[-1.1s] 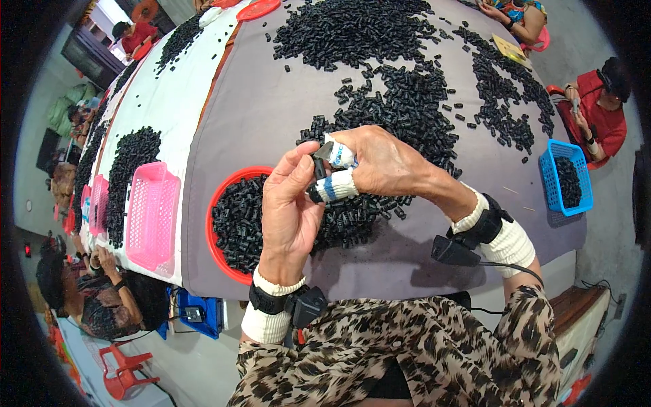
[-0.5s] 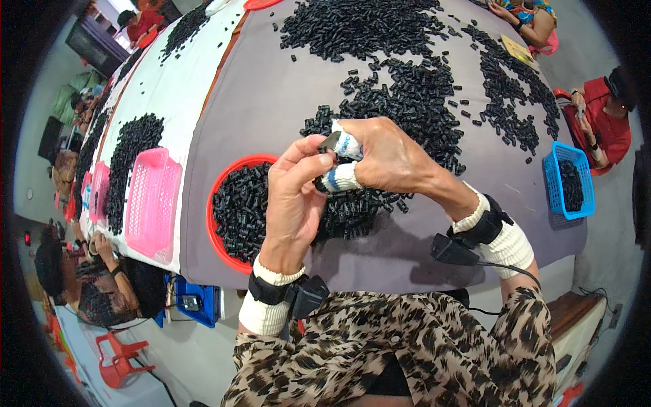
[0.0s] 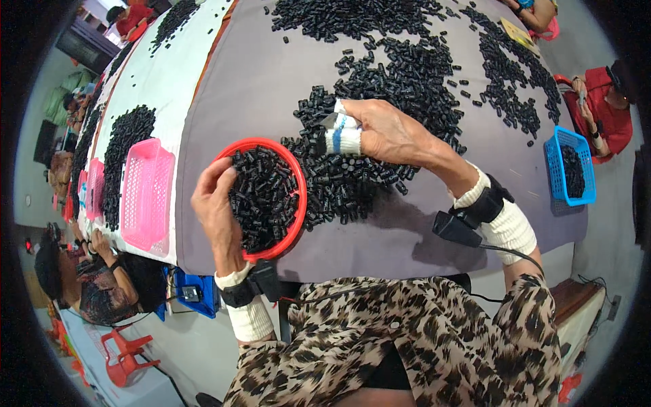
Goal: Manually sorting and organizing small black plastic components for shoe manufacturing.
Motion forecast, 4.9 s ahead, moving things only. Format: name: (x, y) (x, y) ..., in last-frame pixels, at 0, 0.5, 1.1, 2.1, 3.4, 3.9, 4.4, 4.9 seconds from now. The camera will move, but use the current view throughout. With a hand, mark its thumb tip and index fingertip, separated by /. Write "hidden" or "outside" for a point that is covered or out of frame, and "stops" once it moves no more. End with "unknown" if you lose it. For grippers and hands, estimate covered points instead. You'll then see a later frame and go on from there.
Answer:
small metal trimming blade: (330, 121) (360, 125) (352, 115) (331, 101) (320, 113) (321, 120) (324, 111) (325, 116)
small black plastic component: hidden hidden (327, 129) (311, 118) (318, 129) (320, 134) (318, 130) (323, 133)
left hand: (231, 170)/(225, 160) (321, 169)/(318, 159) (314, 120)/(325, 107) (301, 124)/(311, 96) (300, 123)/(315, 100) (303, 119)/(317, 101) (295, 122)/(313, 100) (304, 120)/(320, 101)
right hand: (331, 139)/(341, 131) (372, 141)/(372, 139) (343, 150)/(356, 132) (315, 147)/(329, 120) (315, 156)/(337, 130) (317, 155)/(329, 133) (317, 162)/(338, 134) (319, 163)/(335, 130)

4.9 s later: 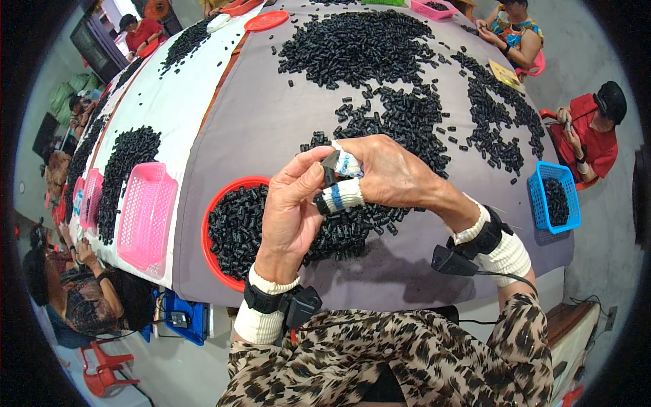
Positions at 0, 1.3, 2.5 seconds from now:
small metal trimming blade: (332, 161) (333, 153) (317, 176)
small black plastic component: (330, 176) (329, 173) (272, 184)
left hand: (315, 164)/(328, 148) (316, 159)/(328, 148) (263, 174)/(268, 166)
right hand: (326, 201)/(339, 173) (326, 192)/(338, 172) (321, 203)/(336, 189)

